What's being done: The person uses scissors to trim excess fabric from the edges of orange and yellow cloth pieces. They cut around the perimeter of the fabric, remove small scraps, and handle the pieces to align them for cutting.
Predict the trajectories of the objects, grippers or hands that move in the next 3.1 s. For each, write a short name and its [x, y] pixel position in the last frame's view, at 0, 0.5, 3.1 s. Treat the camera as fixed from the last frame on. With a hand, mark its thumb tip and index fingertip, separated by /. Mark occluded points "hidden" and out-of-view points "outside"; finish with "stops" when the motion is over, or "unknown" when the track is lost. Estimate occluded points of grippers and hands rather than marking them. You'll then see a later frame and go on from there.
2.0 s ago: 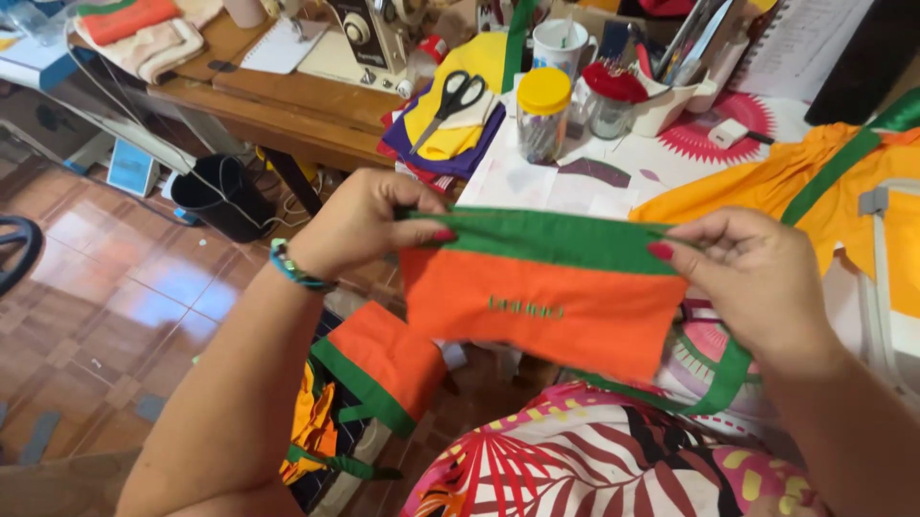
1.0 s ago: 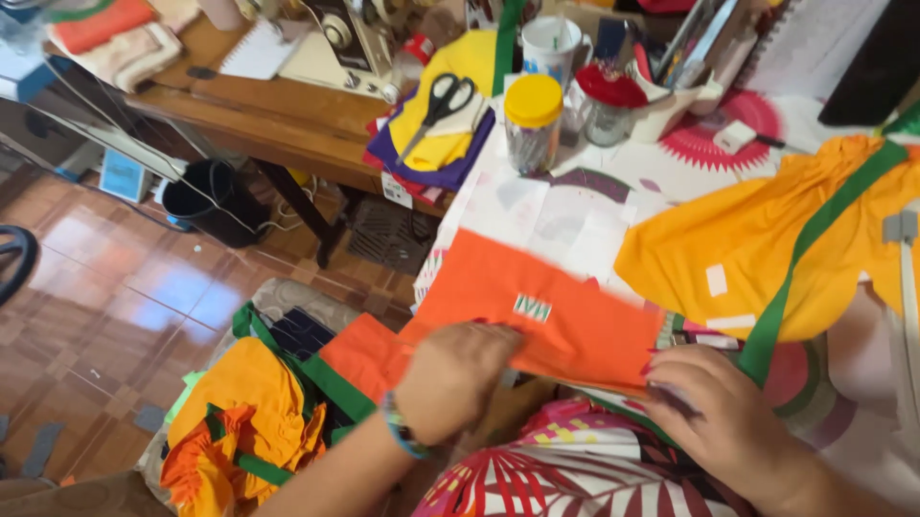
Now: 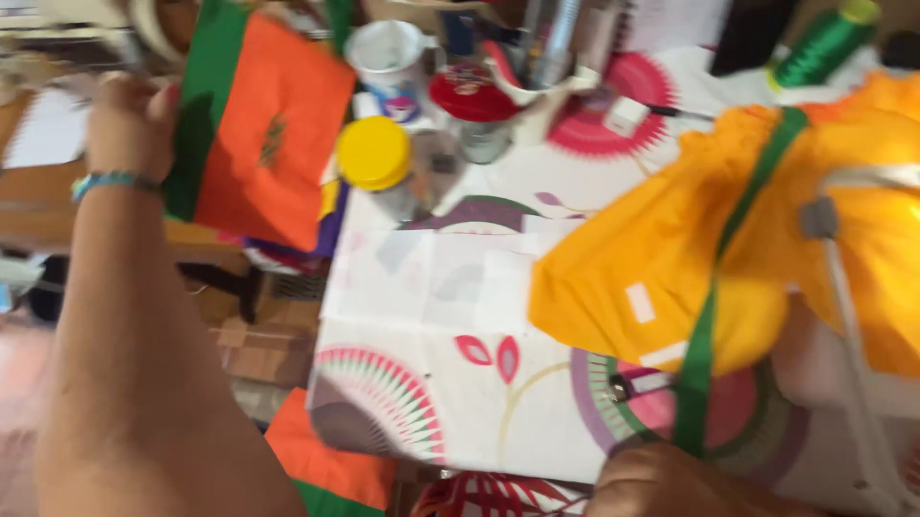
orange cloth piece with green band and embroidered name: [262, 132] [311, 139] [311, 139]
left hand: [170, 89]/[156, 105] [591, 320]/[602, 276] [371, 16]/[338, 11]

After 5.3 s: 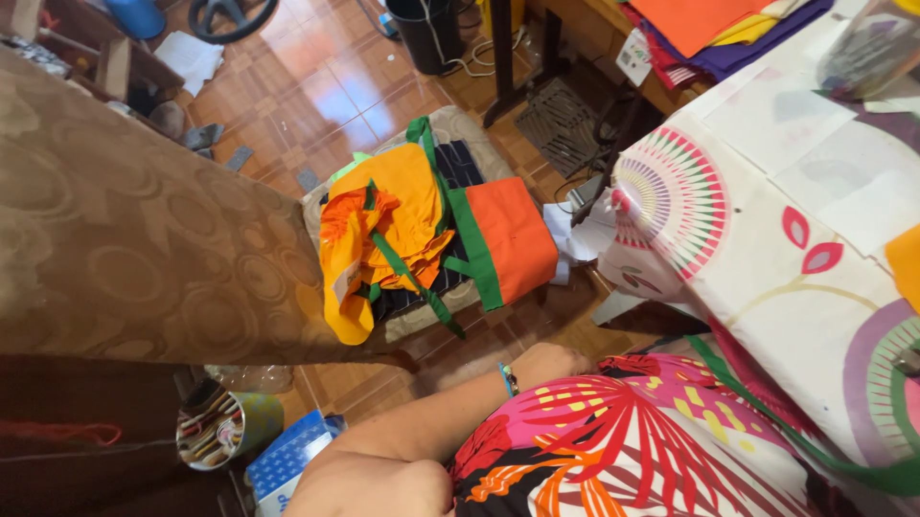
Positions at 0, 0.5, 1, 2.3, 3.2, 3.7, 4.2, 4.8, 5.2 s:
yellow and orange cloth cap with white name backing: [359, 258] [359, 258] [323, 223] [808, 311] [825, 279] [777, 269] [741, 261] outside [807, 322]
left hand: [588, 386]/[587, 377] [554, 341]/[554, 329] [304, 196]/[297, 197] [838, 225]/[849, 249] [835, 266]/[816, 256] unknown

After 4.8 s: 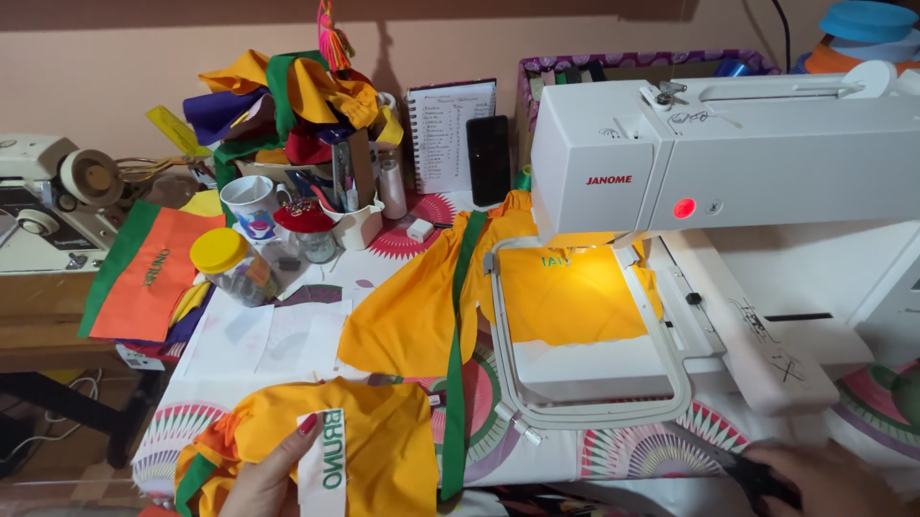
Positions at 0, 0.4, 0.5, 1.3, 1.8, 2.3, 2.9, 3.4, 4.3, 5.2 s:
yellow and orange cloth cap with white name backing: [316, 445] [325, 469] [321, 466] outside outside outside outside outside outside outside
large black-handled scissors: [740, 468] outside outside outside outside outside [410, 424] [504, 502] [474, 506] [473, 501]
left hand: [317, 416]/[330, 391] [344, 433]/[349, 410] [343, 431]/[345, 459] outside unknown
right hand: [766, 506]/[745, 450] outside outside outside outside outside [401, 464]/[401, 407] outside/[528, 483] outside/[513, 473] outside/[507, 477]

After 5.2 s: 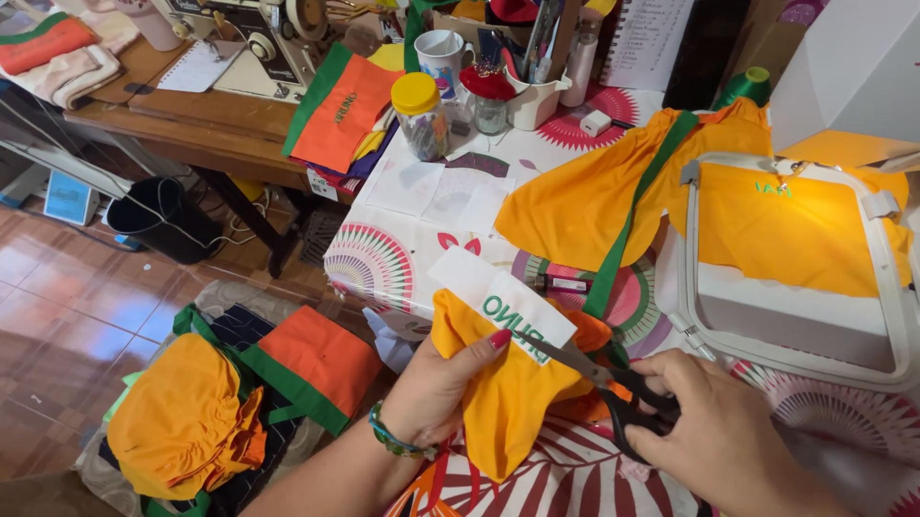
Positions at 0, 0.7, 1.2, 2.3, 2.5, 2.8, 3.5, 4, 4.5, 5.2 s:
yellow and orange cloth cap with white name backing: [515, 376] [520, 382] [524, 397] [552, 386] [546, 393] [543, 387] [552, 395] [554, 402] [558, 406] [558, 415]
large black-handled scissors: [604, 381] [630, 387] [619, 427] [634, 482] [635, 480] [630, 458] [639, 427] [635, 420] [623, 401] [662, 389]
left hand: [499, 337]/[507, 299] [518, 370]/[541, 325] [424, 451]/[452, 325] [561, 447]/[547, 452] [547, 455]/[541, 455] [548, 471]/[544, 464] [545, 458]/[567, 410] [544, 427]/[559, 402] [564, 394]/[574, 382] [570, 411]/[564, 399]
right hand: [637, 431]/[641, 374] [599, 413]/[631, 353] [621, 405]/[623, 379] [615, 456]/[618, 433] [619, 449]/[630, 423] [612, 440]/[630, 413] [611, 424]/[629, 397] [607, 419]/[626, 389] [600, 414]/[616, 380] [646, 443]/[649, 398]

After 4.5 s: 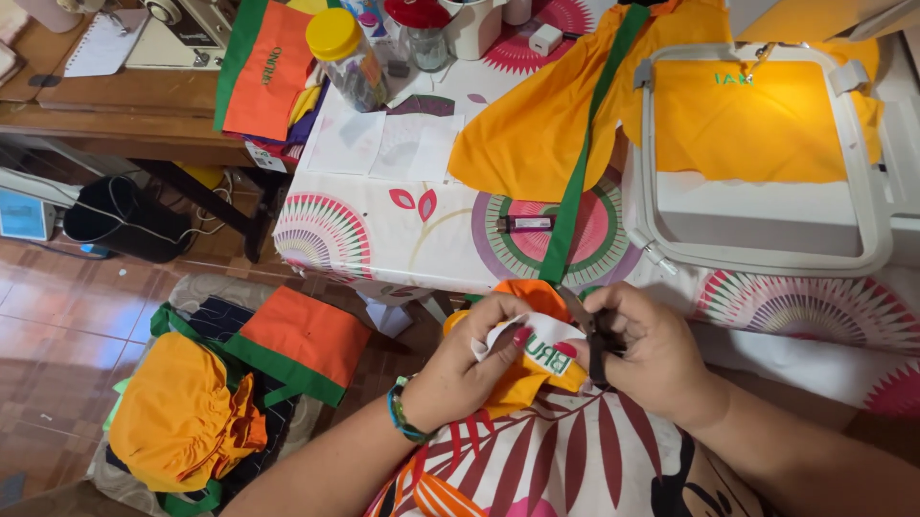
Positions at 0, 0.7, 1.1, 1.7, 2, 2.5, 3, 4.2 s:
large black-handled scissors: [592, 336] [631, 317] [661, 369] [634, 388] [616, 384] [616, 379] [620, 370] [615, 365]
left hand: [526, 340]/[536, 327] [539, 355]/[533, 343] [538, 363]/[549, 341] [538, 364]/[535, 353] [534, 365]/[537, 348] [535, 360]/[537, 340] [532, 346]/[539, 316] [527, 343]/[539, 331]
right hand: [572, 352]/[584, 315] [619, 373]/[620, 328] [671, 431]/[662, 369] [664, 438]/[636, 375] [654, 422]/[617, 366] [655, 414]/[622, 364] [636, 418]/[613, 369] [633, 408]/[616, 359]

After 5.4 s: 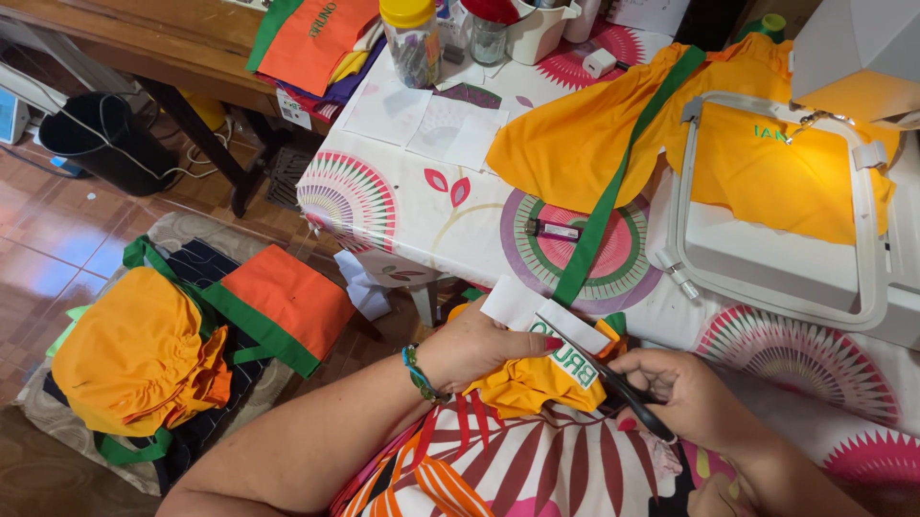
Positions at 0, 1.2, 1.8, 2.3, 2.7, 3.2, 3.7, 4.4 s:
yellow and orange cloth cap with white name backing: [543, 363] [545, 370] [548, 364] [550, 364] [564, 362] [549, 361] [544, 365] [544, 370]
large black-handled scissors: [611, 379] [596, 377] [730, 427] [629, 331] [669, 319] [663, 282] [654, 395] [652, 379]
left hand: [553, 346]/[560, 305] [561, 364]/[574, 339] [572, 383]/[603, 346] [580, 395]/[589, 326] [598, 361]/[599, 315] [578, 333]/[595, 327] [572, 329]/[582, 339] [581, 353]/[600, 352]
right hand: [617, 421]/[607, 371] [609, 419]/[598, 372] [752, 508]/[720, 441] [579, 346]/[602, 304] [612, 337]/[639, 311] [606, 330]/[633, 293] [687, 437]/[667, 390] [673, 414]/[651, 363]

